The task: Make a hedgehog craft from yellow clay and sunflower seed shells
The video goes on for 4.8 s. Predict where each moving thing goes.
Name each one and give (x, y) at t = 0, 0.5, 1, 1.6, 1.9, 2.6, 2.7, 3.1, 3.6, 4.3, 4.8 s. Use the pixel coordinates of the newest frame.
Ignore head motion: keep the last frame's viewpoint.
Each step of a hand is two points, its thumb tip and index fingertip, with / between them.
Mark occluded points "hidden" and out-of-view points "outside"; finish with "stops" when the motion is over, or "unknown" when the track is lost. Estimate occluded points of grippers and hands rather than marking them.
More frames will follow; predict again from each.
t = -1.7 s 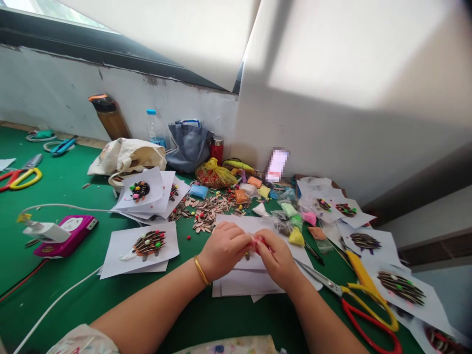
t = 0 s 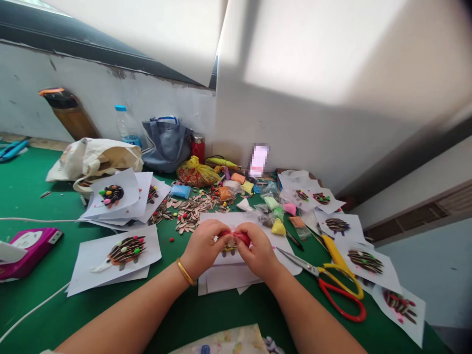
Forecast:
bag of red clay: (241, 238) (244, 237) (253, 224) (254, 227) (253, 228) (250, 230) stops
small red clay ball: hidden hidden (225, 224) (225, 226) (230, 229) (230, 204) (223, 208) hidden hidden (197, 240) (197, 241)
left hand: (230, 234)/(229, 236) (231, 234)/(233, 233) (226, 225)/(226, 219) (227, 224)/(225, 221) (229, 228)/(233, 231) (186, 204)/(212, 199) (188, 205)/(213, 201) (182, 208)/(212, 201) (180, 206)/(211, 200) (185, 207)/(216, 202) (184, 208)/(213, 203)
right hand: (238, 239)/(235, 237) (240, 236)/(238, 234) (250, 224)/(249, 220) (250, 225)/(247, 212) (229, 233)/(225, 227) (229, 204)/(227, 205) (226, 214)/(223, 209) (197, 264)/(193, 242) (199, 268)/(197, 236) (212, 255)/(202, 234) (198, 269)/(194, 240)

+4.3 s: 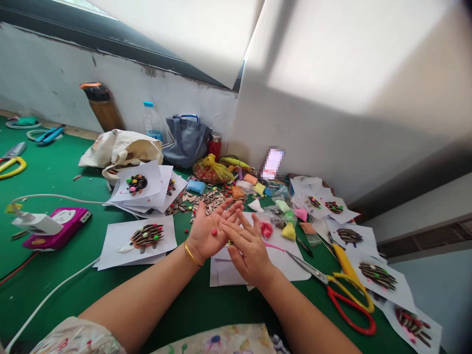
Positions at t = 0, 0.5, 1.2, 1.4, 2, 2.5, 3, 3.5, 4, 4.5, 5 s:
small red clay ball: (214, 232) (214, 233) (214, 235) (214, 235) (230, 235) (242, 235) stops
bag of yellow clay: (288, 232) (288, 232) (288, 232) (288, 232) (288, 232) (288, 232) (288, 232) (288, 232) (286, 231) (270, 224) (253, 221)
left hand: (203, 200)/(232, 198) (202, 201)/(229, 199) (204, 201)/(230, 200) (204, 200)/(230, 200) (210, 201)/(236, 205) (231, 217)/(228, 218) (229, 237)/(228, 236) (230, 237)/(229, 237) (231, 227)/(228, 230) (227, 221)/(232, 221) (239, 221)/(244, 216)
right hand: (227, 247)/(219, 226) (214, 258)/(211, 231) (218, 257)/(212, 237) (222, 253)/(212, 239) (223, 242)/(216, 237) (244, 235)/(242, 234) (240, 235)/(237, 234) (238, 236)/(235, 235) (282, 220)/(294, 218) (274, 221)/(274, 223) (252, 225)/(249, 216)

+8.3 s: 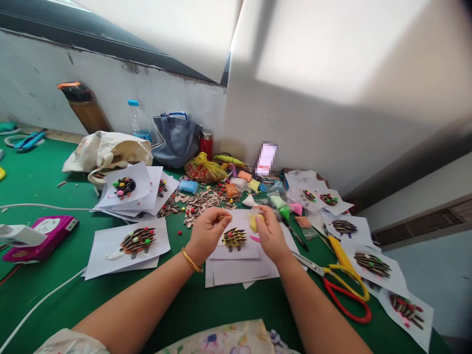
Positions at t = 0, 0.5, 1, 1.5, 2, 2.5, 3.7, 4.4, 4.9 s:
bag of yellow clay: (254, 223) (259, 216) stops
small yellow clay ball: (227, 218) (227, 221) (233, 222) (221, 227) (208, 233) hidden hidden (255, 224) (242, 231)
left hand: (231, 218)/(231, 219) (229, 214)/(225, 218) (236, 220)/(232, 224) (199, 201)/(227, 201) (192, 201)/(221, 198) (191, 199)/(219, 196) (195, 201)/(223, 198) (192, 198)/(216, 197) (197, 199)/(218, 201)
right hand: (259, 217)/(255, 207) (261, 216)/(257, 204) (235, 225)/(229, 220) (218, 242)/(209, 234) (208, 270)/(201, 240) (213, 260)/(207, 234) (223, 255)/(209, 245) (257, 223)/(254, 219) (243, 231)/(241, 230)

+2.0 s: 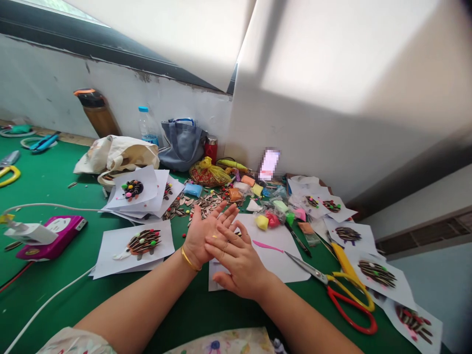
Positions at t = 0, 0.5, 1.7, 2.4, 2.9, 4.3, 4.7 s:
small yellow clay ball: (215, 236) hidden hidden (260, 228) (246, 235) stops
right hand: (213, 272)/(207, 243) (218, 263)/(212, 236) (228, 258)/(214, 248) (261, 227)/(258, 223) (246, 235)/(244, 234) (298, 213)/(301, 219) (293, 213)/(296, 218)

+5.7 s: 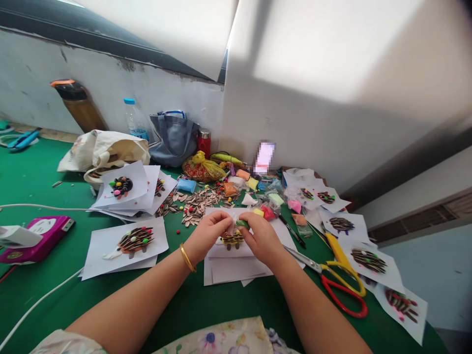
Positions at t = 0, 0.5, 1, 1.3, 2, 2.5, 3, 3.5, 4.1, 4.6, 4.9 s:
bag of green clay: (242, 223) (245, 223) (249, 222) (247, 224) (240, 233) (244, 225) (244, 228) (248, 228) (250, 226) (262, 217) (284, 219)
left hand: (235, 219)/(234, 224) (237, 223)/(231, 221) (237, 224)/(231, 220) (237, 228)/(230, 223) (237, 231)/(239, 226) (235, 231)/(235, 230) (235, 230)/(238, 226) (235, 230)/(242, 227) (234, 226)/(234, 227) (226, 212)/(227, 212) (227, 212)/(227, 214)
right hand: (242, 228)/(238, 222) (241, 230)/(240, 218) (246, 223)/(247, 220) (243, 225)/(243, 223) (242, 224)/(240, 229) (241, 226)/(237, 219) (239, 234)/(239, 222) (242, 233)/(243, 227) (241, 231)/(243, 223) (255, 218)/(256, 217) (278, 217)/(280, 219)

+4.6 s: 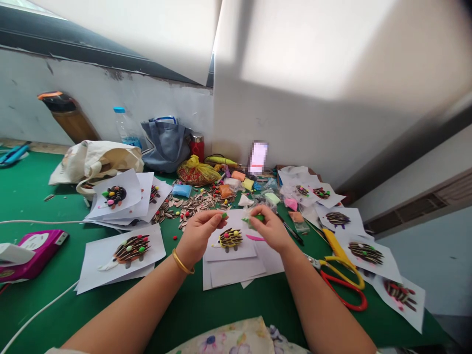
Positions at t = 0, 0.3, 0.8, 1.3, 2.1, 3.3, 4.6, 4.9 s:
bag of green clay: (257, 218) (280, 218) (280, 228) stops
small green clay ball: (224, 216) (223, 218) (229, 227) (219, 231) (204, 236) (242, 221) (240, 238) (238, 238)
left hand: (222, 216)/(223, 215) (222, 215)/(223, 217) (222, 216)/(233, 213) (188, 206)/(219, 202) (187, 205)/(220, 202) (190, 202)/(216, 198) (196, 201)/(213, 203) (197, 201)/(214, 204)
right hand: (252, 220)/(253, 218) (275, 216)/(277, 218) (231, 225)/(225, 226) (206, 266)/(201, 237) (212, 261)/(202, 240) (244, 225)/(241, 222) (242, 240)/(241, 238) (241, 241)/(240, 238)

